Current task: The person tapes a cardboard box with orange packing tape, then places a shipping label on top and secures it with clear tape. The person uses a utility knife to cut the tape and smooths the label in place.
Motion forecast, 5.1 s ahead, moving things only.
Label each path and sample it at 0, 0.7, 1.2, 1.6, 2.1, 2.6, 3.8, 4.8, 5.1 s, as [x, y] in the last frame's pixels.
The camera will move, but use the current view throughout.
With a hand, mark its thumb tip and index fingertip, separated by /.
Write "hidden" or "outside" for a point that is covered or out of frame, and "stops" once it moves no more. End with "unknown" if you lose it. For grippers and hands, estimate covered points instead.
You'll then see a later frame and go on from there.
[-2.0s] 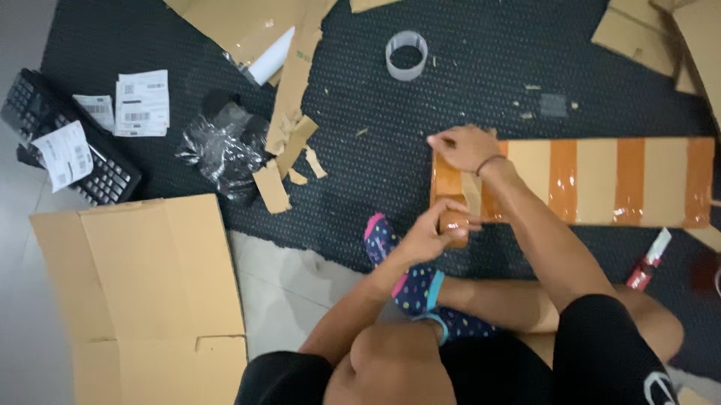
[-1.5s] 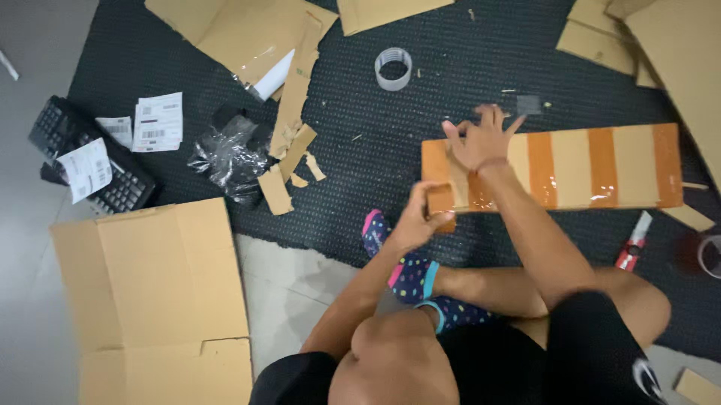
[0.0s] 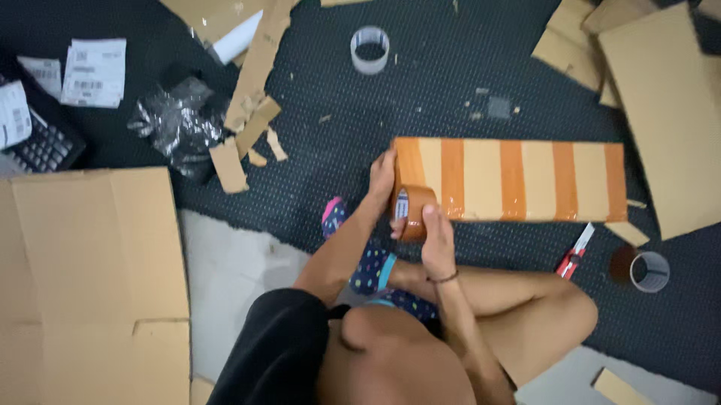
long cardboard box with orange tape stripes: [510, 180] [520, 177] [521, 182] [530, 181] [532, 187] [548, 172] [489, 138] [502, 146] [502, 146]
orange packing tape roll: [413, 214] [419, 249] [421, 249] [423, 237] [428, 243] [466, 256] [383, 142] [419, 235] [422, 234]
left hand: [393, 143]/[404, 148] [409, 137]/[421, 147] [410, 138]/[421, 151] [414, 141]/[434, 147] [415, 209]/[439, 178] [415, 217]/[426, 177] [363, 143]/[384, 138] [378, 132]/[396, 140] [378, 133]/[396, 142]
right hand: [431, 207]/[409, 207] [434, 236]/[416, 241] [430, 236]/[415, 241] [431, 218]/[416, 216] [438, 228]/[422, 223] [472, 235]/[454, 230] [389, 107]/[377, 130] [429, 219]/[418, 231] [427, 223]/[419, 231]

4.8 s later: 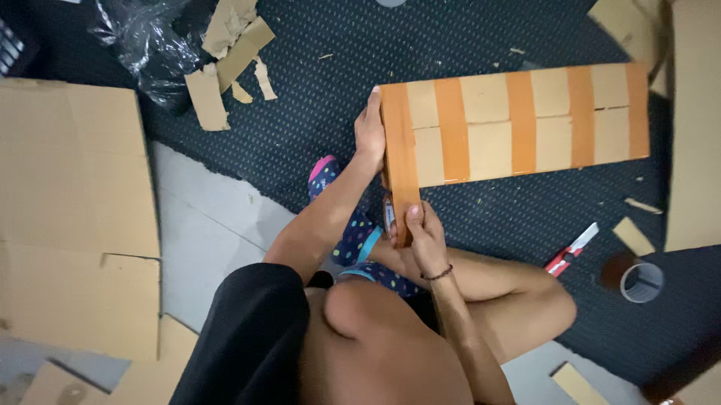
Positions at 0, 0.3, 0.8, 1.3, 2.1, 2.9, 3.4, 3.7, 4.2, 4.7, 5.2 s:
long cardboard box with orange tape stripes: [516, 126] [517, 126] [519, 128] [514, 132] [512, 135] [490, 119] [490, 119] [498, 119] [514, 132] [515, 127] [501, 132]
orange packing tape roll: [401, 219] [405, 218] [398, 209] [395, 221] [367, 192] [347, 119] [363, 150] [386, 225] [398, 223] [392, 214] [389, 213]
left hand: [376, 91]/[397, 103] [376, 92]/[396, 106] [387, 87]/[408, 94] [394, 115]/[406, 122] [376, 145]/[394, 157] [339, 119]/[354, 128] [341, 106]/[364, 121] [357, 95]/[375, 111] [379, 104]/[395, 124] [411, 131]/[397, 117] [393, 184]/[368, 176]
right hand: [414, 204]/[401, 214] [412, 207]/[402, 214] [405, 196]/[393, 194] [398, 196]/[390, 194] [360, 180]/[355, 179] [356, 80]/[346, 105] [369, 118]/[359, 130] [393, 203]/[385, 210] [407, 208]/[395, 213] [399, 185]/[386, 185] [390, 188]/[400, 182]

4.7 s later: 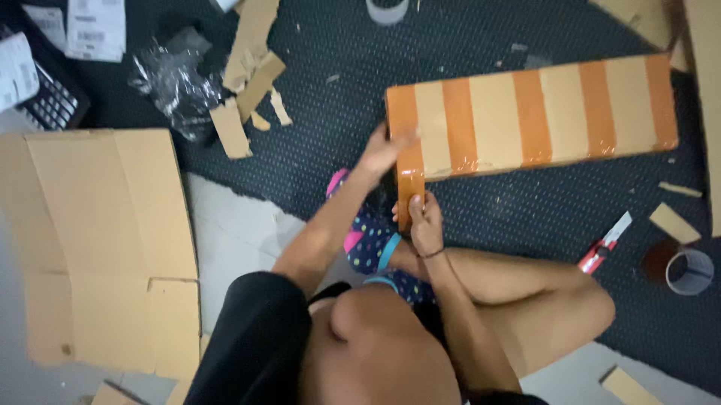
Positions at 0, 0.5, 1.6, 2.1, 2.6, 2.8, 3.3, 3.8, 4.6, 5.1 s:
long cardboard box with orange tape stripes: [532, 116] [514, 125] stops
orange packing tape roll: [410, 210] [409, 212] [385, 217] [390, 213] [385, 201] [381, 195] [374, 187] [382, 190] [347, 237] [310, 269]
red utility knife: [605, 244] [605, 244] [605, 244] [597, 257] [611, 272] [629, 247] [436, 166] [427, 158] [589, 252] [589, 252]
left hand: [422, 128]/[408, 118] [409, 183]/[385, 180] [397, 183]/[405, 187] [405, 177]/[411, 181] [389, 158]/[404, 166] [381, 150]/[400, 160] [382, 160]/[388, 157] [387, 161]/[395, 165] [337, 206]/[355, 209] [292, 241]/[306, 234]
right hand: [414, 180]/[401, 183] [406, 185]/[416, 179] [384, 189]/[371, 178] [568, 261]/[619, 269] [602, 262]/[628, 269] [618, 243]/[642, 222] [429, 174]/[427, 155] [407, 146]/[405, 135] [477, 211]/[482, 190] [430, 191]/[428, 177]

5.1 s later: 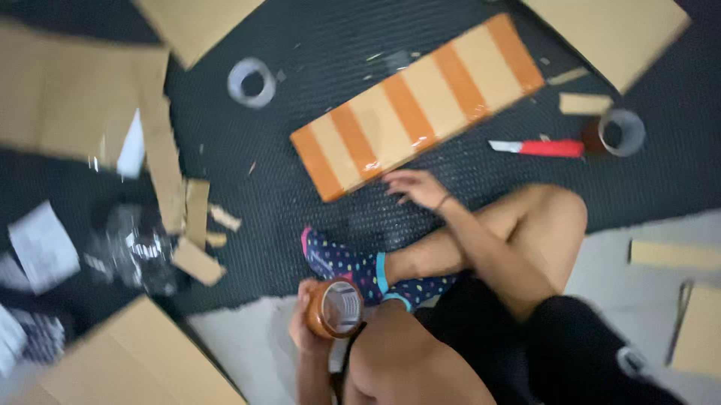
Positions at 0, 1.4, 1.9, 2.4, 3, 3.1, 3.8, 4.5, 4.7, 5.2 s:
long cardboard box with orange tape stripes: [417, 108] [412, 114] [389, 44] [409, 70] [412, 113] [409, 122] stops
orange packing tape roll: [336, 308] [486, 298] [500, 294] [509, 284] [707, 201] [666, 185] [650, 199] [635, 211] stops
left hand: [306, 296]/[314, 283] [391, 168]/[390, 94] [374, 79]/[341, 22] [368, 115]/[361, 73] [372, 181]/[354, 145] [388, 180]/[343, 127] [360, 169]/[339, 118] [364, 204]/[350, 160] [364, 221]/[351, 183] [374, 256]/[369, 237]
right hand: [388, 182]/[379, 173] [499, 271]/[504, 272] [510, 266]/[514, 266] [522, 255]/[528, 257] outside [672, 163]/[690, 166] [511, 111]/[515, 105] [479, 186]/[482, 180] [469, 205]/[473, 197] [462, 216]/[466, 203]

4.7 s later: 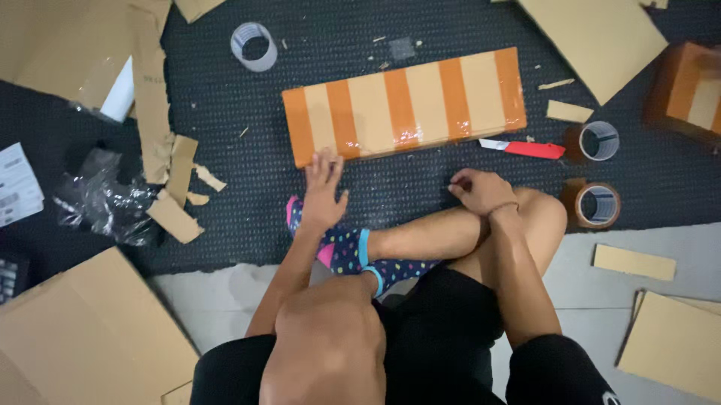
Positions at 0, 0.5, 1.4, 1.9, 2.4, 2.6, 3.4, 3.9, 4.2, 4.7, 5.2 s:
white shipping label: [17, 186] [17, 186] [17, 186] [17, 186] [17, 186] outside outside [208, 202] [244, 196] [427, 148] [481, 192]
left hand: [349, 191]/[342, 151] [355, 226]/[353, 208] [153, 370]/[121, 399] [131, 358]/[104, 383] [132, 352]/[109, 377] [134, 348]/[109, 375] [154, 344]/[132, 365] [168, 347]/[140, 376] [157, 357]/[129, 387] [136, 307]/[94, 337] [400, 135]/[392, 60]
right hand: [450, 186]/[455, 179] [443, 194]/[447, 183] [238, 220]/[245, 201] outside outside/[10, 138] [12, 157]/[20, 142] outside [230, 184]/[220, 173] [236, 161]/[237, 153] [445, 125]/[440, 110] [500, 162]/[499, 151]

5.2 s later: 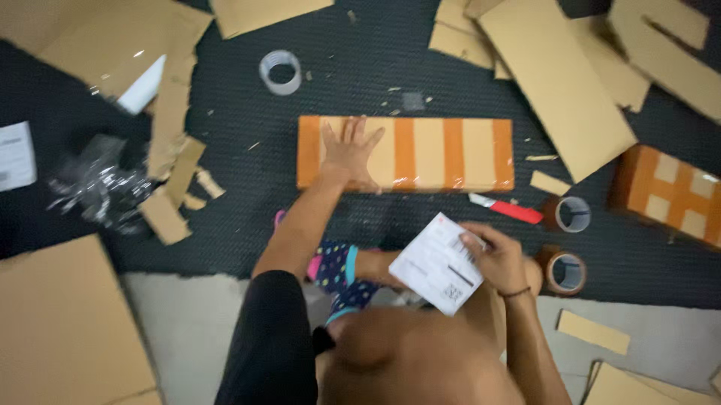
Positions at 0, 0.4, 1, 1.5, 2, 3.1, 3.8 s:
long cardboard box with orange tape stripes: [406, 153] [385, 156] [363, 175] stops
white shipping label: [442, 263] [414, 193] [365, 162] [359, 169] stops
clear tape roll: [281, 72] [281, 72] [281, 72] [281, 72] [281, 72] [282, 88] [357, 203]
left hand: [377, 195]/[380, 127] [359, 192]/[369, 126] [344, 180]/[345, 138] [347, 183]/[346, 146] [342, 180]/[340, 149] [282, 104]/[270, 94] [336, 242]/[332, 225]
right hand: [463, 238]/[463, 227] [422, 170]/[424, 162] [359, 179]/[365, 147] [349, 186]/[359, 146] [344, 191]/[354, 146] [358, 182]/[364, 151] [389, 230]/[396, 219]

